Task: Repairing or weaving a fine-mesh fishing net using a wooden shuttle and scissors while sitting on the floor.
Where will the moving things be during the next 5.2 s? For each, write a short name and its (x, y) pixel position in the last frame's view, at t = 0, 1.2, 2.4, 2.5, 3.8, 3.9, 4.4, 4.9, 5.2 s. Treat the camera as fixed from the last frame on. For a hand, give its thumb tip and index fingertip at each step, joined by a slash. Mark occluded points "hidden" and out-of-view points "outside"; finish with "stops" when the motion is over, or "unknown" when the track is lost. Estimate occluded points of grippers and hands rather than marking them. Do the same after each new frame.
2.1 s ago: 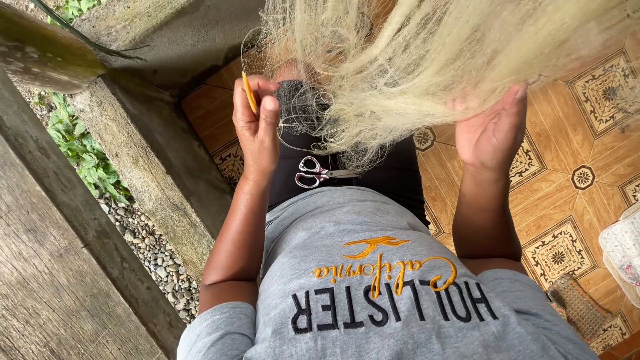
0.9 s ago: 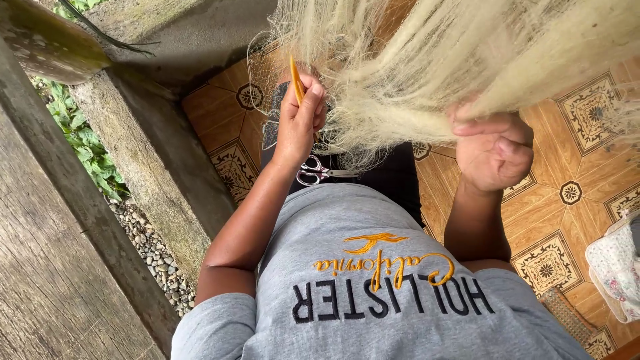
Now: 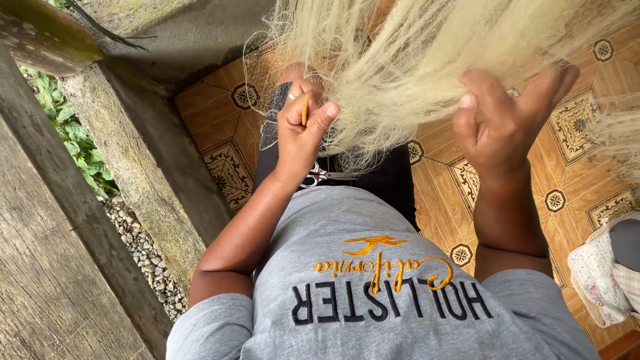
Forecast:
pale yellow fishing net: (405, 65) (358, 75) (379, 68) (386, 67) (392, 55) (390, 56) (403, 45) (402, 52) (392, 65)
orange netting shuttle: (305, 112) (291, 143) (316, 112) (329, 109) (316, 105) (316, 103) (383, 125) (375, 125) (312, 115)
left hand: (338, 109)/(309, 127) (313, 130)/(326, 151) (335, 110)/(341, 141) (347, 109)/(352, 142) (332, 100)/(349, 131) (333, 97)/(349, 130) (405, 120)/(409, 144) (395, 123)/(398, 148) (333, 104)/(349, 130)
right hand: (472, 91)/(466, 78) (398, 40)/(384, 43) (450, 151)/(448, 144) (449, 156)/(459, 165) (434, 77)/(426, 83) (430, 79)/(429, 93) (509, 127)/(508, 125) (474, 167)/(482, 157) (424, 146)/(437, 149)

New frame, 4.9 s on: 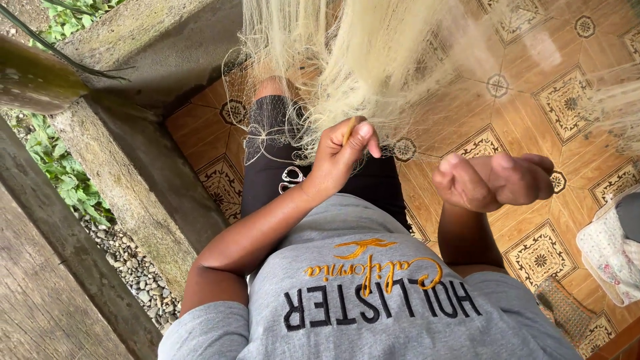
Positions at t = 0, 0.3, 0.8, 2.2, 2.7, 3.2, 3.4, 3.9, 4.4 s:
pale yellow fishing net: (365, 60) (357, 73) (339, 77) (333, 80) (329, 75) (327, 68) (332, 65) stops
orange netting shuttle: (349, 132) (286, 127) (251, 124) (263, 102) (240, 106) (285, 126) (294, 119) (291, 100) (288, 103)
left hand: (368, 128)/(374, 151) (305, 115)/(324, 139) (268, 111)/(295, 136) (279, 99)/(290, 103) (260, 90)/(258, 84) (321, 115)/(321, 103) (342, 115)/(335, 92) (342, 105)/(344, 102) (336, 106)/(333, 105)
right hand: (447, 164)/(453, 154) (395, 148)/(410, 150) (387, 93)/(385, 108) (366, 79)/(367, 82) (365, 94)/(366, 95) (371, 99)/(353, 84) (376, 93)/(353, 78) (359, 98)/(335, 84) (357, 95)/(336, 82)

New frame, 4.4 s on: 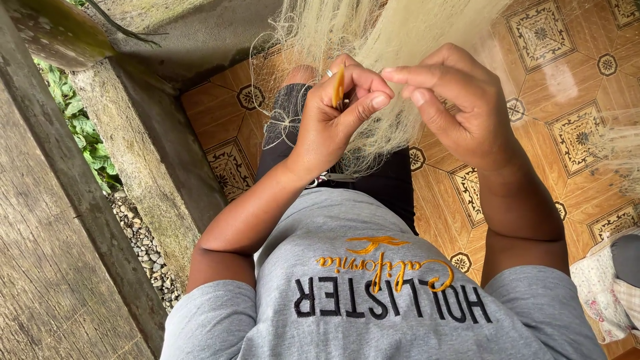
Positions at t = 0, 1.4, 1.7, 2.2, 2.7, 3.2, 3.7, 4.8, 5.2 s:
pale yellow fishing net: (390, 55) (415, 64) (411, 70) (408, 76) stops
orange netting shuttle: (338, 90) (384, 95) (368, 93) (351, 88) (343, 85) (346, 91) (342, 87) (345, 100) (344, 101)
left hand: (386, 100)/(383, 99) (408, 94)/(404, 100) (394, 98)/(390, 102) (375, 84)/(376, 90) (365, 77)/(368, 88) (366, 86)/(369, 95) (364, 85)/(366, 89) (367, 96)/(369, 100) (367, 96)/(369, 101)
right hand: (410, 92)/(391, 76) (491, 104)/(500, 104) (487, 91)/(494, 94) (482, 84)/(457, 81) (457, 87)/(422, 79) (418, 97)/(425, 96) (433, 91)/(439, 97) (451, 94)/(447, 91) (441, 101)/(428, 92)

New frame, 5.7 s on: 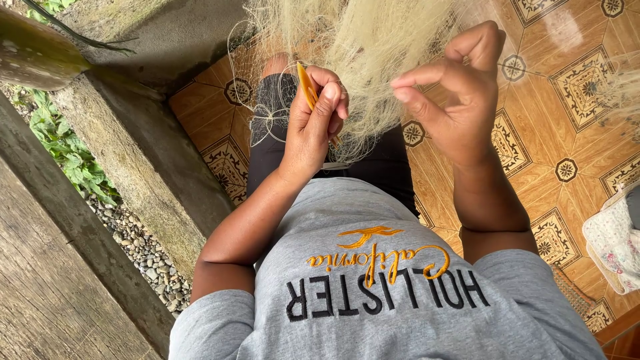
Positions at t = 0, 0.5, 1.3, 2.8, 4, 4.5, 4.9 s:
pale yellow fishing net: (372, 60) (373, 61) (383, 52) (360, 75) (355, 63) (351, 78) (354, 66)
orange netting shuttle: (309, 92) (305, 92) (347, 111) (277, 142) (331, 196) (332, 209) (398, 174)
white-handled scissors: (325, 166) (325, 166) (325, 166) (325, 166) (333, 189) (336, 204) (396, 168)
left hand: (332, 86)/(338, 92) (328, 85)/(333, 90) (377, 91)/(368, 94) (317, 123)/(311, 112) (331, 203)/(318, 193) (332, 227)/(338, 199) (391, 189)/(396, 159)
right hand: (395, 91)/(401, 81) (399, 86)/(409, 81) (410, 89)/(417, 82) (423, 91)/(434, 94) (453, 94)/(462, 94) (457, 94)/(469, 97) (465, 108)/(480, 109)

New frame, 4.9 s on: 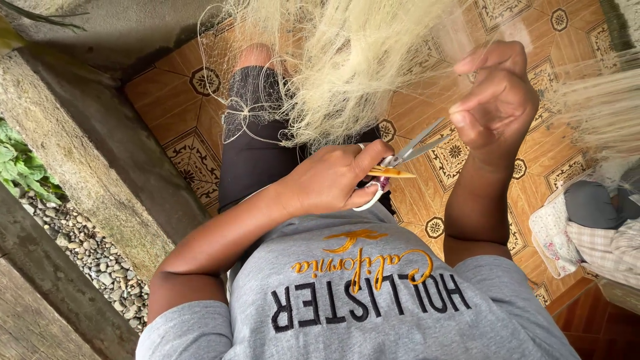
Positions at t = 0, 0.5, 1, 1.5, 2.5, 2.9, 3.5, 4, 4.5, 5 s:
pale yellow fishing net: (345, 60) (350, 56) (352, 53) (352, 53) (364, 46) (370, 39) (377, 48) (374, 52) (365, 45) (354, 42)
orange netting shuttle: (385, 172) (398, 161) (400, 162) (399, 160) (340, 166) (338, 65) (328, 64) (329, 76) (277, 49) (274, 60)
white-handled scissors: (388, 166) (399, 151) (401, 148) (400, 147) (335, 162) (341, 161) stops
left hand: (378, 186)/(383, 157) (390, 174)/(391, 143) (389, 170)/(393, 137) (386, 166)/(394, 134) (327, 175)/(331, 159) (373, 85)/(362, 44) (350, 73)/(346, 74) (355, 64)/(351, 67) (307, 38)/(308, 39) (304, 45)/(301, 44)
right hand: (453, 109)/(467, 110) (457, 114)/(468, 112) (460, 114)/(470, 112) (457, 114)/(468, 112) (463, 89)/(489, 66) (437, 100)/(460, 75) (426, 78)/(459, 70) (411, 81)/(439, 77) (398, 92)/(434, 76) (379, 82)/(365, 73)

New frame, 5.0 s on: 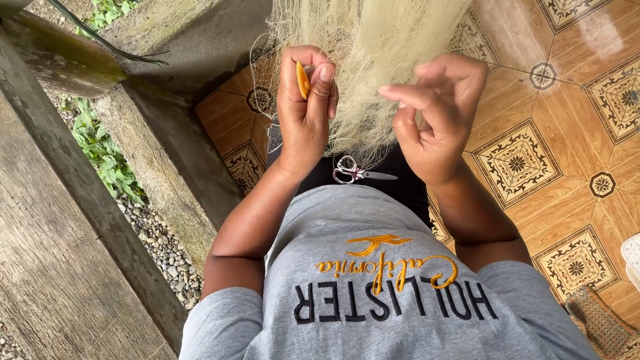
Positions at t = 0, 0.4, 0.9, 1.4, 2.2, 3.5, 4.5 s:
pale yellow fishing net: (375, 60) (369, 60) (374, 63) (375, 66) (370, 62) (375, 51) (379, 34)
orange netting shuttle: (302, 81) (309, 84) (323, 90) (325, 91) (295, 70) (375, 120) (385, 105)
left hand: (328, 67)/(326, 66) (332, 68)/(331, 65) (348, 72)/(345, 71) (350, 72)/(346, 69) (304, 81)/(309, 71) (374, 134)/(383, 112) (369, 115)/(360, 95)
right hand: (403, 95)/(385, 88) (397, 95)/(366, 84) (384, 85)/(381, 85) (385, 92)/(383, 86) (393, 99)/(394, 96) (402, 94)/(403, 88) (395, 105)/(396, 107)

